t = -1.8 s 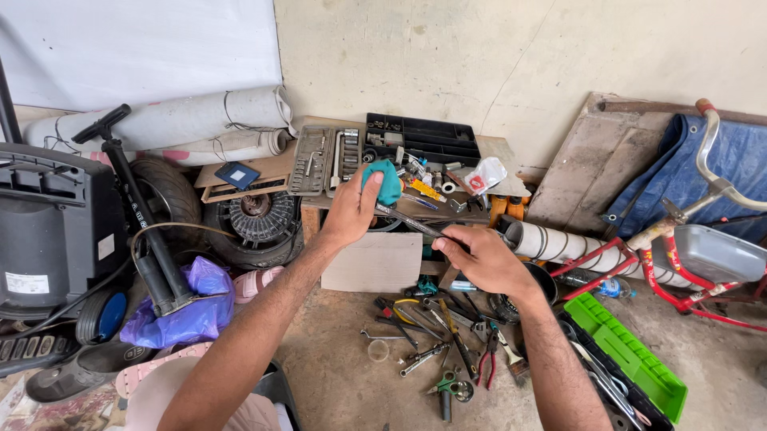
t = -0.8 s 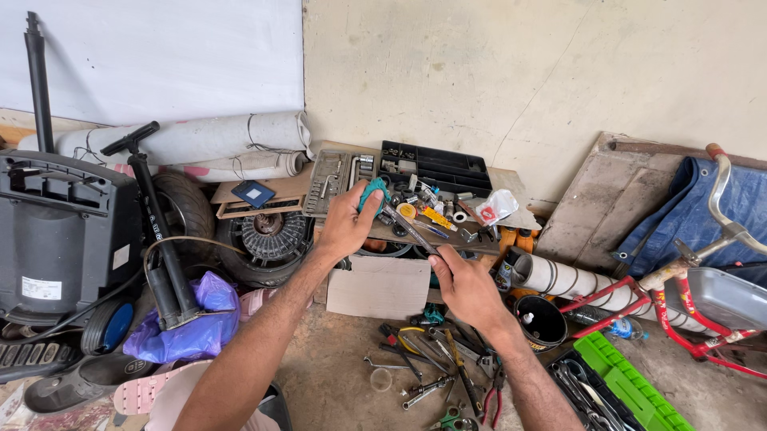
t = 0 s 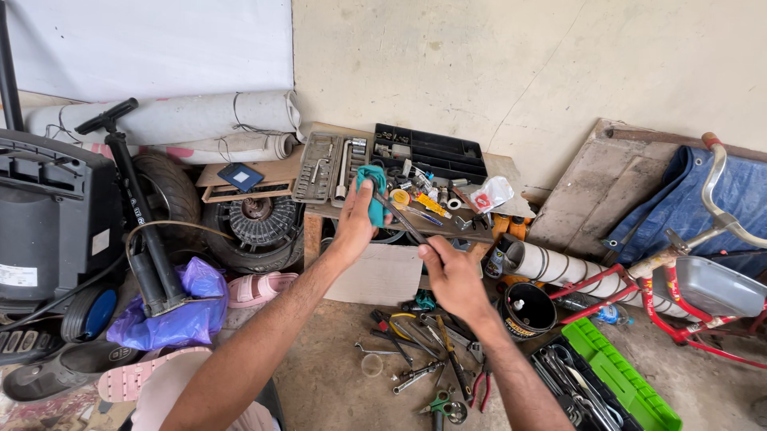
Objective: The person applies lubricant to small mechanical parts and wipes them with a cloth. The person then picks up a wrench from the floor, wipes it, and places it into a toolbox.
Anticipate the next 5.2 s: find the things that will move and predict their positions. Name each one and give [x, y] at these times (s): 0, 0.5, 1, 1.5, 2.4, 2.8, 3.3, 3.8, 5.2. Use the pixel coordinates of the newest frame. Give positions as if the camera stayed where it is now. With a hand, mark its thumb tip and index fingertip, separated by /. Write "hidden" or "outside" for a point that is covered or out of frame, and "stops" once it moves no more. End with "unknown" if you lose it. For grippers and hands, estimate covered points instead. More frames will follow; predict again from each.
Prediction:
teal cloth: [373, 192] [395, 217] [387, 210] [402, 226] [378, 226] [345, 204] [342, 196] [358, 203] [342, 206]
long dark metal wrench: [405, 223] [404, 241] [399, 234] [398, 252] [400, 239] [384, 236] [393, 229] [395, 224] [393, 234]
left hand: [366, 183]/[381, 186] [392, 205]/[407, 211] [383, 192]/[398, 201] [412, 227]/[408, 232] [374, 241]/[362, 220] [358, 193]/[340, 216] [331, 175]/[347, 192] [359, 194]/[373, 174] [329, 185]/[342, 189]
right hand: [421, 249]/[427, 254] [407, 259]/[405, 282] [402, 253]/[399, 272] [424, 248]/[424, 241] [411, 250]/[419, 247] [406, 251]/[414, 251] [409, 248]/[414, 249] [408, 248]/[411, 244] [406, 258]/[404, 260]

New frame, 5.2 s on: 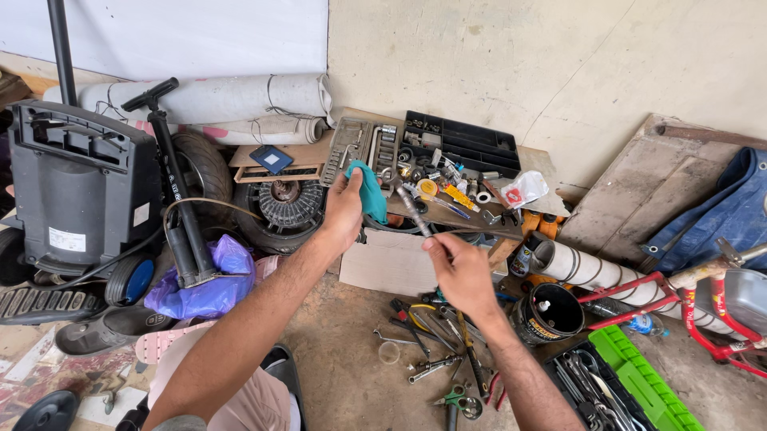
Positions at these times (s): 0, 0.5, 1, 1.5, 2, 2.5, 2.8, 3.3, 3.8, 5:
teal cloth: [368, 189] [407, 212] [379, 202] [411, 212] [418, 232] [402, 231] [396, 215] [371, 195] [371, 192] [379, 193]
long dark metal wrench: [418, 220] [413, 230] [392, 228] [405, 220] [426, 235] [431, 228] [428, 226] [415, 230] [411, 236] [433, 219]
left hand: [356, 167]/[368, 172] [415, 202]/[417, 219] [371, 167]/[380, 188] [415, 206]/[419, 217] [419, 240]/[414, 229] [401, 240]/[397, 222] [398, 230]/[381, 204] [371, 171]/[366, 201] [380, 177]/[358, 204] [381, 183]/[397, 178]
right hand: [429, 246]/[427, 247] [416, 243]/[409, 257] [396, 246]/[400, 266] [403, 254]/[413, 251] [445, 237]/[430, 220] [455, 231]/[456, 224] [456, 232]/[463, 230] [442, 245]/[446, 244] [438, 258]/[441, 258] [457, 245]/[461, 240]

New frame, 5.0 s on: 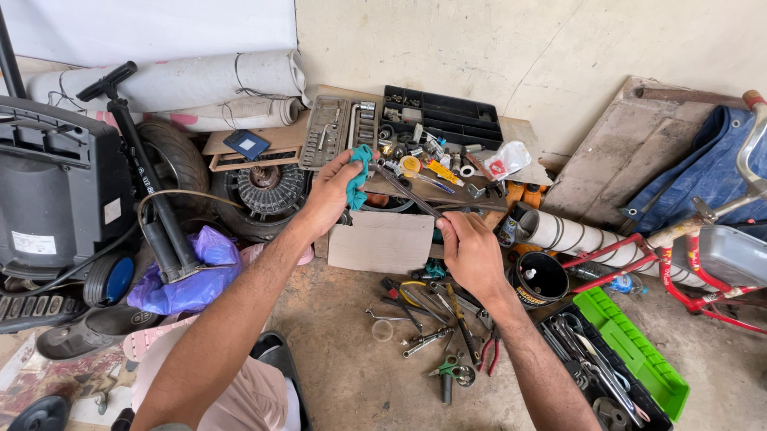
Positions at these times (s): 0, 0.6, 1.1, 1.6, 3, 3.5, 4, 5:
teal cloth: [358, 175] [355, 177] [371, 184] [431, 243] [515, 325] [509, 333] [500, 339] [481, 324]
long dark metal wrench: [416, 199] [425, 201] [448, 188] [529, 238] [584, 343] [579, 344] [578, 344] hidden
left hand: [360, 164]/[376, 158] [359, 178]/[364, 164] [370, 169]/[376, 148] [442, 232]/[445, 238] [524, 327]/[520, 329] [518, 336]/[513, 336] [509, 342]/[503, 341] [489, 333]/[481, 320]
right hand: [441, 224]/[446, 219] [451, 219]/[456, 215] [472, 212]/[472, 214] [536, 253]/[539, 243] [591, 365]/[593, 359] [585, 362]/[588, 356] [584, 363]/[589, 364] [568, 341]/[572, 341]

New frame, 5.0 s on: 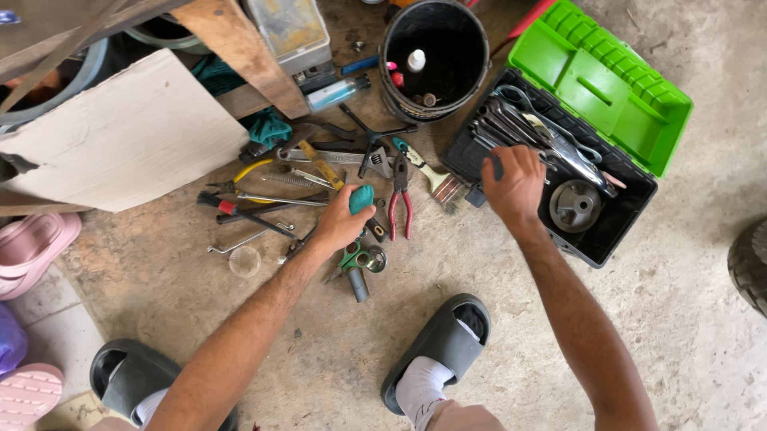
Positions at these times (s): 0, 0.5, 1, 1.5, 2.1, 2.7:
teal cloth: [361, 199] [354, 196] [342, 188] [309, 176] [246, 143] [192, 70]
left hand: [373, 208]/[361, 189] [356, 189]/[354, 175] [329, 188]/[329, 182] [306, 195]/[309, 188] [189, 169]/[191, 163] outside
right hand: [491, 157]/[497, 155] [361, 217]/[360, 181] [351, 190]/[360, 187] [303, 158]/[300, 156] [233, 124]/[220, 119] [146, 64]/[174, 58]

